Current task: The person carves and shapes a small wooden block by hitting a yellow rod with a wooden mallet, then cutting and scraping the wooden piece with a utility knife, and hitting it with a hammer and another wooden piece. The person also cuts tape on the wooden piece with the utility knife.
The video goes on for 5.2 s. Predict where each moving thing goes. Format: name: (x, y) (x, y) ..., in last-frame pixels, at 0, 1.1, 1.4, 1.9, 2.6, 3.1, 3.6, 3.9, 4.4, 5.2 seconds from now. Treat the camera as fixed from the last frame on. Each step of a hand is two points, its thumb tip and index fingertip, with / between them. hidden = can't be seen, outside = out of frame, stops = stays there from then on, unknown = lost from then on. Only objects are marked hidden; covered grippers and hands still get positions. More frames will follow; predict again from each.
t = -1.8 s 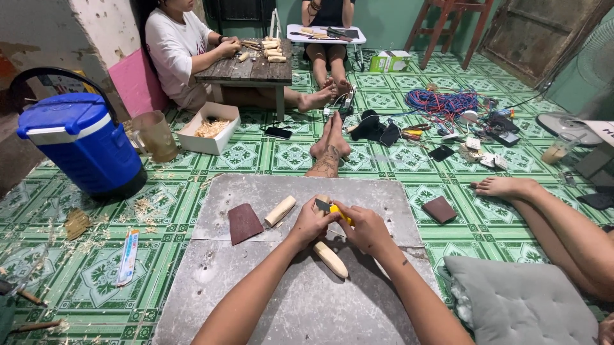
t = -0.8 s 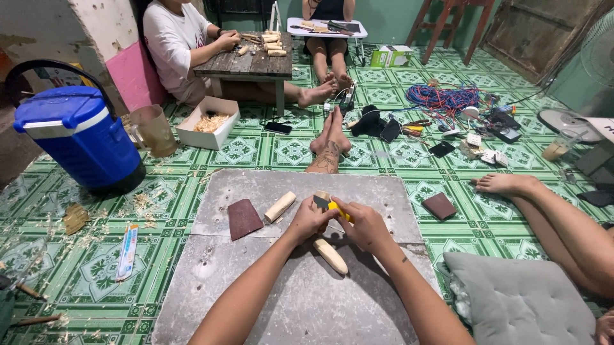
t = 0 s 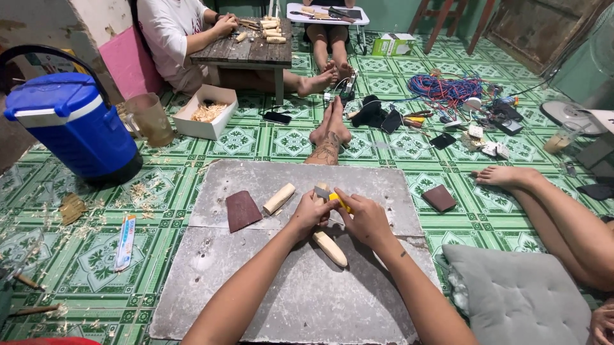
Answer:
yellow utility knife: (338, 200) (340, 201) (339, 201) (340, 202) (340, 200) (340, 201) (342, 201) (348, 197) (347, 198) (335, 225)
left hand: (338, 200)/(328, 199) (340, 204)/(331, 201) (338, 202)/(332, 201) (340, 202)/(331, 206) (341, 197)/(331, 200) (341, 205)/(332, 195) (340, 207)/(332, 184) (334, 209)/(322, 182) (333, 207)/(325, 191) (313, 199)/(324, 178)
right hand: (341, 211)/(334, 189) (340, 210)/(334, 190) (341, 210)/(334, 190) (342, 209)/(337, 190) (344, 211)/(338, 189) (341, 210)/(338, 190) (343, 208)/(343, 192) (348, 203)/(350, 189) (347, 205)/(350, 194) (334, 223)/(335, 211)

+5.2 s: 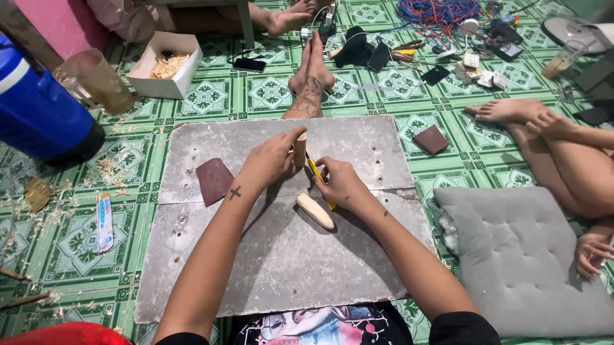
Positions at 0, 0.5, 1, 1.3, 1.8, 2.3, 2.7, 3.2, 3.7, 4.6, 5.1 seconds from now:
yellow utility knife: (319, 180) (316, 178) (313, 179) (314, 184) (313, 186) (312, 187) (312, 186) (309, 189) (294, 188) (282, 184) (280, 190)
tapered wooden piece: (315, 211) (315, 211) (315, 211) (312, 208) (313, 223) (324, 153) (324, 157) (350, 139) (351, 148) (338, 147) (331, 148)
left hand: (291, 156)/(301, 130) (300, 161)/(304, 127) (313, 169)/(302, 129) (313, 169)/(301, 130) (313, 170)/(301, 131) (311, 170)/(300, 132) (313, 171)/(301, 132) (312, 172)/(305, 132) (306, 174)/(312, 133) (297, 171)/(311, 132) (301, 167)/(309, 135)
right hand: (318, 179)/(318, 165) (315, 180)/(318, 165) (314, 183)/(317, 167) (313, 213)/(328, 206) (325, 234)/(340, 233) (325, 170)/(333, 177) (332, 168)/(339, 175) (363, 144)/(361, 156) (362, 146)/(368, 162) (336, 160)/(342, 141) (327, 159)/(337, 162)

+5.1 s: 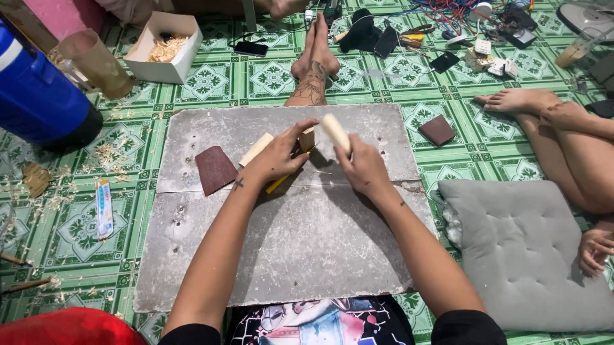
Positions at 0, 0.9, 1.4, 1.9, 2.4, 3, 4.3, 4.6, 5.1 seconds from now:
carved wooden block: (306, 140) (309, 138) (308, 137) (308, 138) (307, 140) (308, 139) (311, 134) (303, 133) (295, 117)
tapered wooden piece: (338, 136) (336, 152) (331, 151) (356, 129) (353, 125) (351, 129) (336, 145) (351, 143) (337, 148)
left hand: (306, 155)/(315, 121) (307, 155)/(316, 122) (306, 153)/(315, 121) (306, 156)/(314, 123) (307, 157)/(315, 124) (307, 156)/(315, 123) (306, 152)/(316, 117) (305, 138)/(304, 107) (303, 126)/(279, 116)
right hand: (333, 147)/(343, 150) (332, 159)/(348, 163) (330, 156)/(344, 168) (343, 144)/(356, 151) (352, 134)/(359, 149) (338, 143)/(348, 155) (333, 151)/(342, 162) (354, 152)/(366, 155) (332, 157)/(334, 136)

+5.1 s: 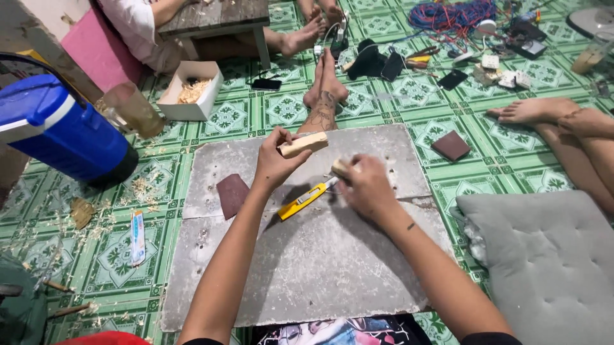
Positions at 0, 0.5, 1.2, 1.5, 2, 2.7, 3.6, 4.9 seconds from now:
carved wooden block: (303, 145) (296, 140) (288, 164) (294, 166) (303, 173) stops
yellow utility knife: (304, 199) (297, 210) (364, 170) (359, 161) (352, 164) (337, 170) (334, 177) (337, 168)
left hand: (310, 152)/(289, 145) (304, 147)/(299, 122) (282, 150)/(296, 148) (283, 151)/(300, 149) (305, 166)/(305, 156) (318, 174)/(309, 161) (321, 175)/(312, 165) (325, 174)/(310, 168)
right hand: (341, 180)/(341, 160) (315, 202)/(301, 194) (349, 172)/(347, 166) (356, 163)/(355, 158) (351, 167)/(358, 160) (338, 177)/(346, 162) (335, 189)/(331, 164) (339, 178)/(337, 154)

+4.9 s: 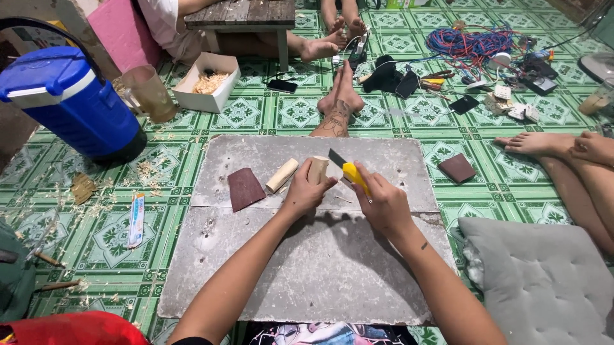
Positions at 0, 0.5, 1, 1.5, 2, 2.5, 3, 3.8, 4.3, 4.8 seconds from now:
yellow utility knife: (353, 174) (343, 186) stops
left hand: (339, 179)/(324, 172) (340, 192)/(330, 176) (341, 192)/(331, 177) (342, 193)/(331, 178) (342, 191)/(331, 179) (344, 190)/(330, 175) (344, 190)/(331, 178) (330, 184)/(325, 171) (334, 192)/(336, 172) (344, 190)/(335, 172)
right hand: (354, 184)/(355, 161) (346, 197)/(340, 173) stops

